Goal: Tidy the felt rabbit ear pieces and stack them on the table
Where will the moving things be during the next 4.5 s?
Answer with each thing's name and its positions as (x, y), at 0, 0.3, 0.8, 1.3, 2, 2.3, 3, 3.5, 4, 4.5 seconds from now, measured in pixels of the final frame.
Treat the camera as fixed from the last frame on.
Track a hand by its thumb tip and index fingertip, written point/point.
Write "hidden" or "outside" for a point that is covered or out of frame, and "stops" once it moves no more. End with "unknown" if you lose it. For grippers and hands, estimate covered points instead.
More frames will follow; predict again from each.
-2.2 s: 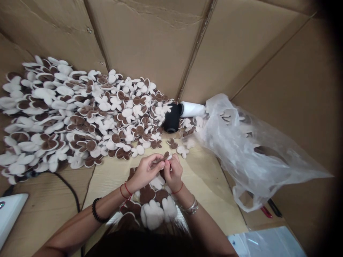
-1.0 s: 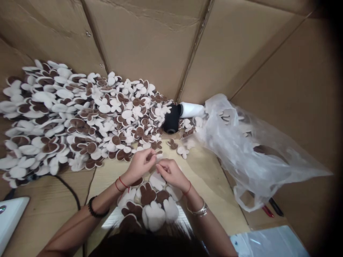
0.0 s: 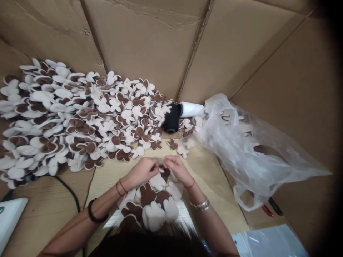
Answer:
brown and white felt rabbit piece: (161, 168) (157, 158) (162, 162) (170, 166) (160, 160) (156, 167) (157, 150) stops
brown and white felt rabbit piece: (135, 182) (135, 182) (135, 182) (135, 182) (135, 182) (135, 182) (134, 180) (150, 159) (154, 165) (154, 164)
left hand: (159, 169)/(158, 170) (158, 158)/(157, 161) (162, 160)/(162, 163) (162, 172)/(162, 168) (159, 159)/(160, 156) (161, 160)/(159, 163) (138, 171)/(136, 167) (150, 157)/(147, 156) (152, 163)/(158, 167) (154, 158)/(158, 161)
right hand: (163, 161)/(168, 169) (161, 160)/(167, 167) (164, 155)/(169, 166) (177, 148)/(182, 162) (165, 158)/(164, 163) (162, 162)/(163, 170) (171, 154)/(167, 158) (170, 150)/(168, 157) stops

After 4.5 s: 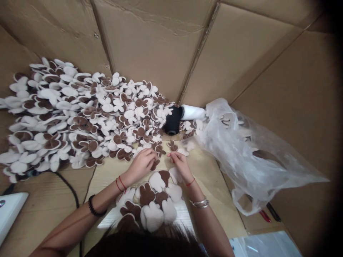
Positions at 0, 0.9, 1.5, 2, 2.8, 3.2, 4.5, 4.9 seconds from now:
brown and white felt rabbit piece: (155, 164) (154, 162) (158, 164) (157, 163) (157, 162) (155, 160) (158, 159) (158, 158)
left hand: (154, 158)/(158, 162) (159, 161)/(157, 166) (158, 168)/(157, 166) (157, 167)/(157, 165) (154, 163)/(157, 159) (153, 162)/(154, 163) (156, 162)/(157, 162) (159, 163)/(159, 162)
right hand: (171, 151)/(167, 156) (159, 163)/(159, 162) (162, 157)/(161, 160) (159, 160)/(157, 163) (166, 155)/(166, 158) (164, 157)/(163, 158) (160, 162)/(159, 163) (160, 163)/(162, 164)

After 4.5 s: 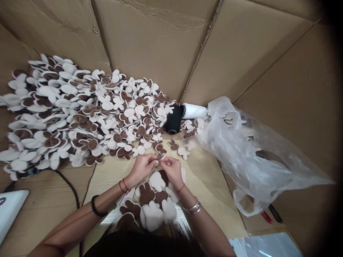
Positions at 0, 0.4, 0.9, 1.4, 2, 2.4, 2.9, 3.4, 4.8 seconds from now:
brown and white felt rabbit piece: (158, 158) (158, 157) (156, 158) (159, 165) (157, 162) (162, 174) (157, 160) (160, 167) (173, 205)
left hand: (156, 161)/(157, 161) (159, 162)/(159, 161) (157, 158)/(156, 162) (158, 169)/(156, 172) (155, 162)/(155, 165) (157, 175)/(157, 178) (156, 159)/(155, 163) (162, 166)/(160, 170) (171, 197)/(172, 198)
right hand: (160, 161)/(159, 162) (160, 162)/(162, 164) (158, 161)/(157, 163) (160, 164)/(162, 169) (157, 171)/(159, 176) (162, 167)/(165, 172) (161, 169)/(163, 174) (164, 166)/(167, 169) (172, 155)/(175, 168)

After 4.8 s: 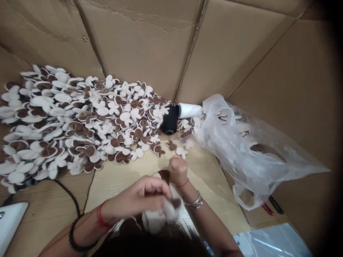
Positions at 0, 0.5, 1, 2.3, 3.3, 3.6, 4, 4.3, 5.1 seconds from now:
brown and white felt rabbit piece: (171, 206) (156, 164) (153, 169) (163, 139) stops
brown and white felt rabbit piece: (164, 176) (164, 176) (164, 176) (157, 165) (158, 164) (154, 162) (154, 161) (155, 159) (156, 158)
left hand: (169, 197)/(170, 198) (159, 162)/(159, 161) (158, 160)/(158, 166) (156, 166)/(157, 165) (155, 167)/(156, 168) (152, 164)/(152, 163) (151, 162)/(151, 164) (152, 161)/(152, 163) (153, 162)/(154, 162)
right hand: (170, 156)/(174, 168) (161, 158)/(162, 166) (162, 157)/(165, 168) (164, 158)/(162, 162) (159, 163)/(157, 170) (164, 160)/(160, 163) (156, 162)/(156, 170) (156, 162)/(154, 167) (157, 163)/(156, 165)

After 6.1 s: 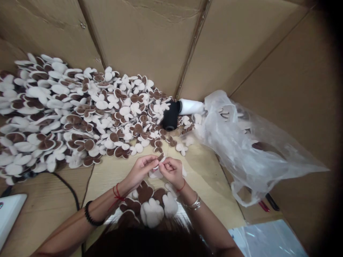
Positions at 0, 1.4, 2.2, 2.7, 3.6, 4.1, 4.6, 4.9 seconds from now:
brown and white felt rabbit piece: (160, 158) (154, 162) (157, 159) (161, 168) (161, 240) (157, 155) (157, 162) (198, 121)
left hand: (159, 160)/(160, 162) (155, 163)/(156, 165) (155, 160)/(156, 161) (161, 173)/(160, 172) (157, 222)/(161, 216) (158, 159)/(153, 156) (156, 156)/(158, 161) (155, 175)/(162, 167)
right hand: (159, 164)/(162, 169) (157, 166)/(160, 173) (159, 166)/(164, 171) (162, 163)/(164, 169) (169, 154)/(175, 168) (162, 154)/(163, 161) (166, 152)/(166, 158) (183, 141)/(172, 146)

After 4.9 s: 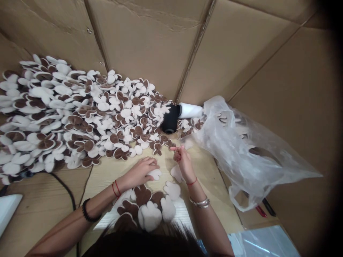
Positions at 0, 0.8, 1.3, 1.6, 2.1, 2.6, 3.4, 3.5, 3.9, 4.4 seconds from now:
white and brown felt rabbit piece: (154, 173) (152, 164) (152, 164) (153, 164) (152, 163) (154, 162) (151, 159) (152, 158) (151, 157) (160, 167)
left hand: (154, 177)/(161, 169) (153, 167)/(154, 164) (153, 168)/(152, 167) (150, 168)/(152, 167) (151, 167)/(153, 166) (150, 164)/(152, 165) (149, 161)/(149, 162) (151, 161)/(150, 162) (152, 159)/(153, 162) (160, 168)/(163, 169)
right hand: (183, 144)/(171, 148) (164, 155)/(162, 158) (155, 164)/(151, 168) (156, 164)/(154, 169) (156, 164)/(154, 169) (156, 163)/(153, 166) (159, 161)/(161, 168) (159, 161)/(158, 167) (167, 153)/(154, 161) (169, 151)/(152, 156)

